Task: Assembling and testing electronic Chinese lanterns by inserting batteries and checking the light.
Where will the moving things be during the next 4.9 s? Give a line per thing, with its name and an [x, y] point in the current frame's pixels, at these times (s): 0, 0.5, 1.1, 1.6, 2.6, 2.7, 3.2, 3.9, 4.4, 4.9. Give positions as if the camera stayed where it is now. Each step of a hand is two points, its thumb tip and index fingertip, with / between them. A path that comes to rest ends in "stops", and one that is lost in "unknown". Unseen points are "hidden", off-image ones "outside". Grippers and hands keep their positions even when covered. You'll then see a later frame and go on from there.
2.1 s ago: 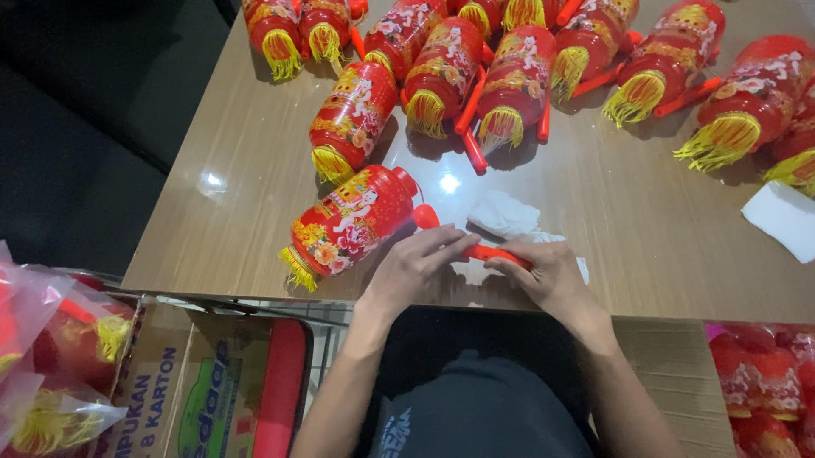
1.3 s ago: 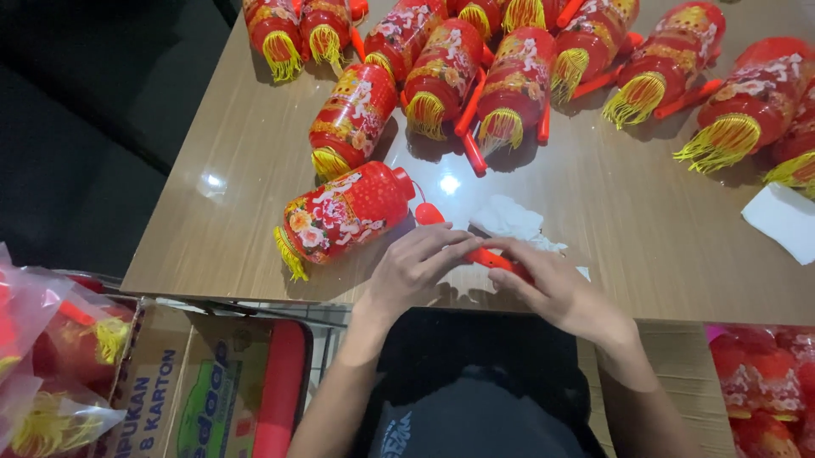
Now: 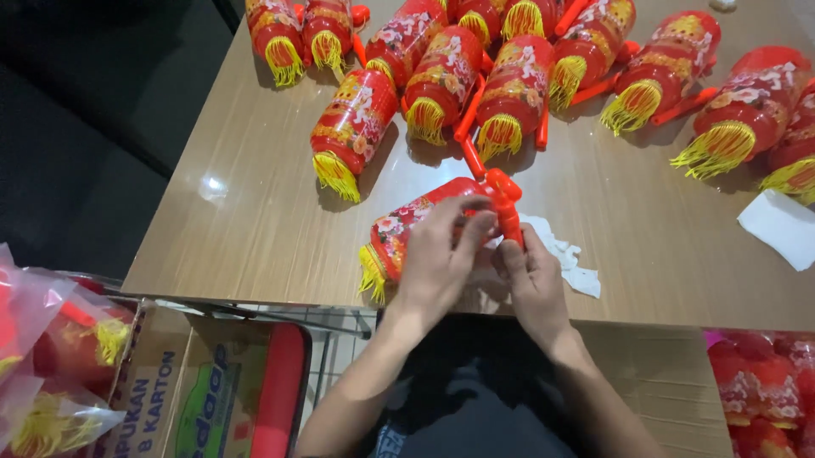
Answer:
red lantern with yellow tassel: [418, 226] [420, 233] [437, 208] [451, 193] [455, 196] stops
red plastic lantern handle: [511, 229] [498, 242] [544, 224] [546, 223] [540, 223] stops
left hand: [494, 216]/[492, 203] [486, 211]/[513, 228] [418, 243]/[415, 184] [409, 207]/[424, 189] [408, 209]/[424, 199] [407, 209]/[419, 200] [408, 209]/[430, 200] [407, 207]/[427, 199] [409, 205]/[424, 197] [412, 206]/[433, 197]
right hand: [509, 240]/[493, 245] [501, 251]/[485, 282] [553, 228]/[520, 240] [557, 219]/[527, 222] [552, 218]/[522, 223] [552, 220]/[520, 224] [552, 219]/[519, 224] [553, 219]/[522, 227] stops

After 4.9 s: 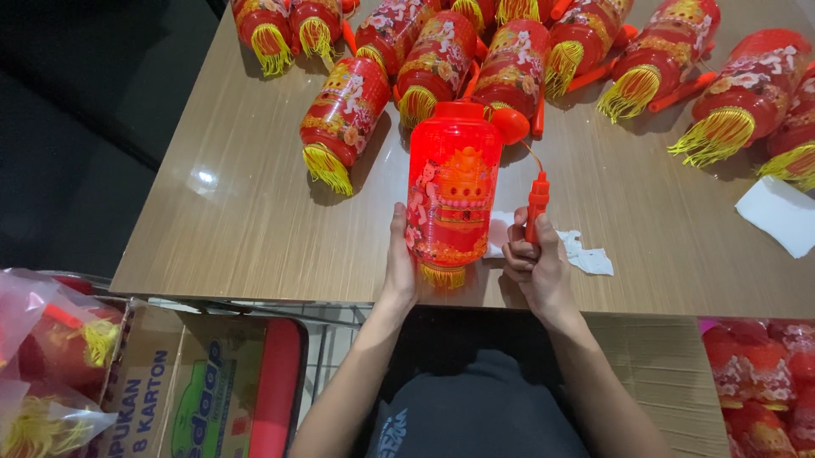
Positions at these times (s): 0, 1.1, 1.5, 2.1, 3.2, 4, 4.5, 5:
red lantern with yellow tassel: [453, 188] [452, 188] [453, 188] [454, 189] [399, 185] [349, 192] stops
red plastic lantern handle: [535, 216] [534, 218] [534, 218] [535, 219] [527, 226] [512, 239] [507, 246] [506, 233]
left hand: [405, 200]/[427, 191] [405, 199]/[422, 190] [403, 200]/[430, 191] [404, 199]/[417, 191] [366, 218]/[358, 169] [497, 248]/[484, 223] [497, 253]/[480, 235] [488, 250]/[465, 233]
right hand: [547, 211]/[514, 224] [546, 213]/[515, 229] [546, 213]/[515, 229] [546, 212]/[517, 230] [517, 237]/[524, 206] [510, 249]/[499, 229] [516, 259]/[505, 236] [520, 245]/[530, 249]

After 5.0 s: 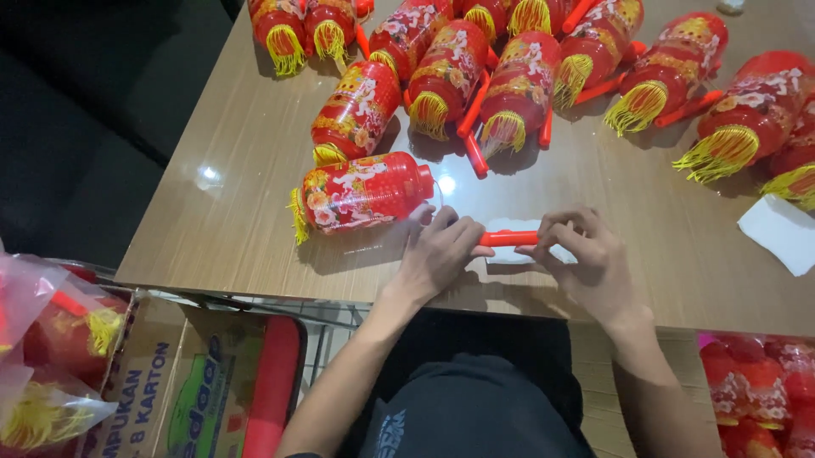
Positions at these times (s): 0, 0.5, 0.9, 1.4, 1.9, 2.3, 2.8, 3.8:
red plastic lantern handle: [514, 238] [522, 238] [515, 237] [515, 239] [534, 231] [490, 224] [460, 205] [497, 217]
pair of blue and white batteries: hidden hidden hidden hidden hidden hidden [590, 212] [583, 228]
left hand: [495, 255]/[473, 237] [495, 254]/[475, 237] [497, 255]/[474, 241] [496, 252]/[476, 237] [514, 281]/[511, 204] [490, 221]/[486, 206] [435, 219]/[428, 202] [473, 236]/[464, 226]
right hand: [527, 251]/[538, 255] [515, 261]/[519, 212] [519, 240]/[519, 234] [516, 249]/[512, 233] [530, 233]/[564, 191] [544, 217]/[526, 206] [572, 204]/[584, 181] [586, 214]/[597, 208]

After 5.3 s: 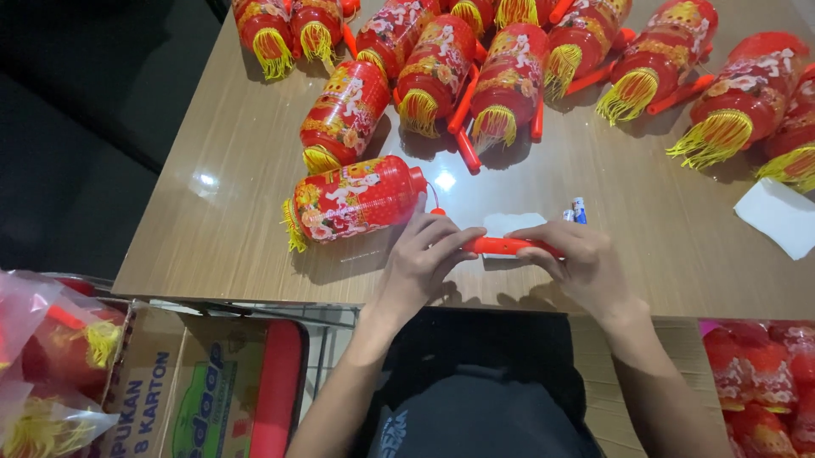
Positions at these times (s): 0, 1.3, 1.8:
left hand: [477, 251]/[481, 231] [481, 260]/[475, 241] [472, 278]/[468, 194]
right hand: [519, 254]/[516, 238] [525, 257]/[524, 262] [536, 246]/[529, 280]

